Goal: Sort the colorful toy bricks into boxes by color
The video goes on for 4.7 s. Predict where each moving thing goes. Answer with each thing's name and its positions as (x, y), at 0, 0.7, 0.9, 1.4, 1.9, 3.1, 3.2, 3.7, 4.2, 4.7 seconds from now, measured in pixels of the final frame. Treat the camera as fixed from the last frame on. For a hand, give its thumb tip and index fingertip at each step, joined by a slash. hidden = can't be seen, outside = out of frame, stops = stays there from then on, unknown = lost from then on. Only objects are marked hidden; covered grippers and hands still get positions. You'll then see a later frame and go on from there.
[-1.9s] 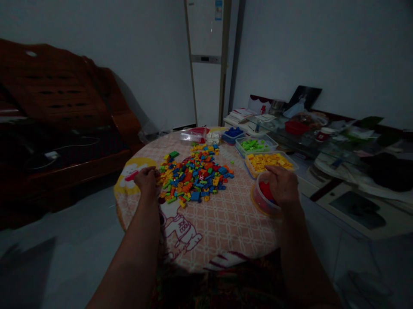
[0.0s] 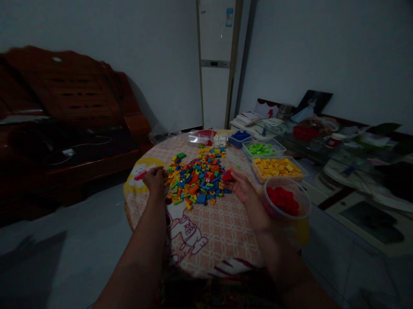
bunch of red toy bricks: (228, 176) (223, 183) (225, 182) hidden hidden hidden hidden hidden hidden hidden
left hand: (161, 172)/(163, 168) (222, 181)/(221, 179) (212, 172)/(212, 170) (209, 171)/(208, 168) (221, 182)/(224, 171) (196, 171)/(198, 168) (206, 175)/(208, 173) (206, 178)/(209, 173) (207, 173)/(207, 170) (218, 182)/(220, 169)
right hand: (230, 173)/(228, 176) (226, 177)/(226, 181) (225, 178)/(224, 178) (264, 178)/(261, 175) (219, 185)/(215, 179) (229, 183)/(227, 173) (231, 183)/(230, 172) (236, 182)/(233, 174) (235, 184)/(232, 176) (219, 186)/(216, 178)

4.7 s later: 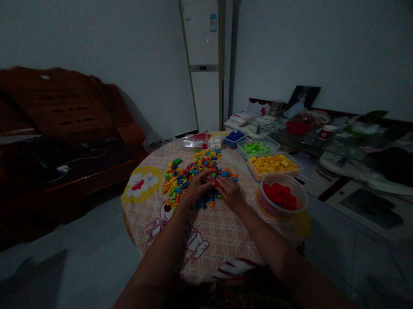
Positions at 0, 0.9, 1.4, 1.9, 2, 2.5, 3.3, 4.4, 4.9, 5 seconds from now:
left hand: (215, 184)/(216, 171) (178, 172)/(178, 167) (170, 177)/(169, 172) stops
right hand: (216, 188)/(213, 180) (265, 175)/(264, 171) (208, 178)/(207, 173) (214, 176)/(210, 178) (215, 177)/(212, 180) (205, 187)/(205, 185) (230, 171)/(230, 171) (204, 181)/(200, 176) (206, 180)/(203, 179) (209, 176)/(207, 175)

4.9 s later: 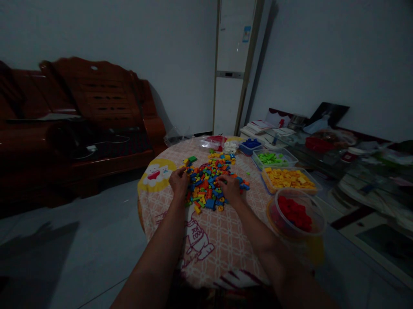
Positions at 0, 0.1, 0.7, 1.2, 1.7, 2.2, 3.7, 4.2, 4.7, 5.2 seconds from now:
small red toy brick: (218, 179) (223, 176) (262, 188) hidden hidden hidden hidden hidden hidden hidden
right hand: (219, 182)/(215, 180) (223, 179)/(221, 177) (267, 182)/(262, 181) (260, 187)/(255, 190) (237, 188)/(233, 184) (233, 189)/(231, 185) (226, 200)/(220, 196) (244, 193)/(240, 186) (223, 195)/(217, 186) (229, 193)/(228, 188)

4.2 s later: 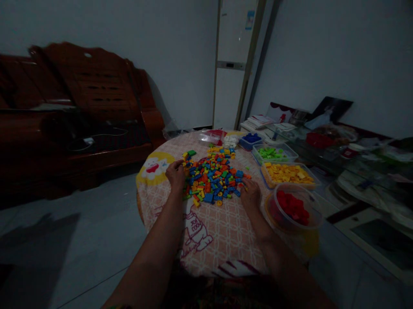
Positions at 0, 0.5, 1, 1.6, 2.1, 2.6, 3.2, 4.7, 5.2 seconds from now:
left hand: (181, 166)/(184, 161) (181, 166)/(184, 162) (180, 167)/(183, 161) (181, 166)/(183, 161) (181, 167)/(184, 161) (190, 167)/(193, 164) (222, 182)/(226, 177) (194, 175)/(198, 165) (210, 173)/(212, 167)
right hand: (243, 187)/(239, 181) (222, 189)/(217, 180) (228, 188)/(227, 183) (212, 194)/(209, 184) (219, 189)/(217, 178) (228, 186)/(226, 179) (235, 183)/(232, 177) (223, 192)/(220, 186) (233, 183)/(233, 176)

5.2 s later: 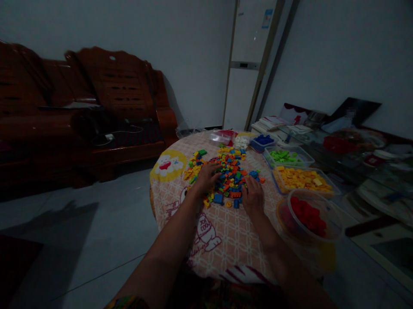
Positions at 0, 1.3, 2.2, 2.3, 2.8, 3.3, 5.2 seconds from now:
left hand: (220, 173)/(223, 167) (211, 170)/(214, 167) (219, 176)/(222, 172) (215, 175)/(220, 171) (207, 168)/(211, 162) (194, 164)/(197, 159) (198, 167)/(198, 161)
right hand: (243, 185)/(243, 177) (240, 187)/(239, 178) (256, 186)/(252, 179) (255, 186)/(251, 179) (245, 188)/(239, 185) (248, 188)/(241, 184) (229, 198)/(230, 186)

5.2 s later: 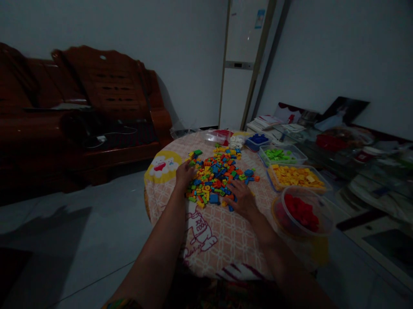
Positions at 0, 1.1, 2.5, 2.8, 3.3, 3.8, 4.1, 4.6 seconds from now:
left hand: (193, 168)/(193, 162) (188, 156)/(187, 151) (181, 160)/(182, 157) stops
right hand: (225, 197)/(226, 186) (256, 163)/(253, 166) (272, 150)/(268, 150) (254, 161)/(252, 165) (248, 162)/(243, 165) (246, 177)/(243, 179) (246, 176)/(246, 180) (271, 149)/(272, 153)

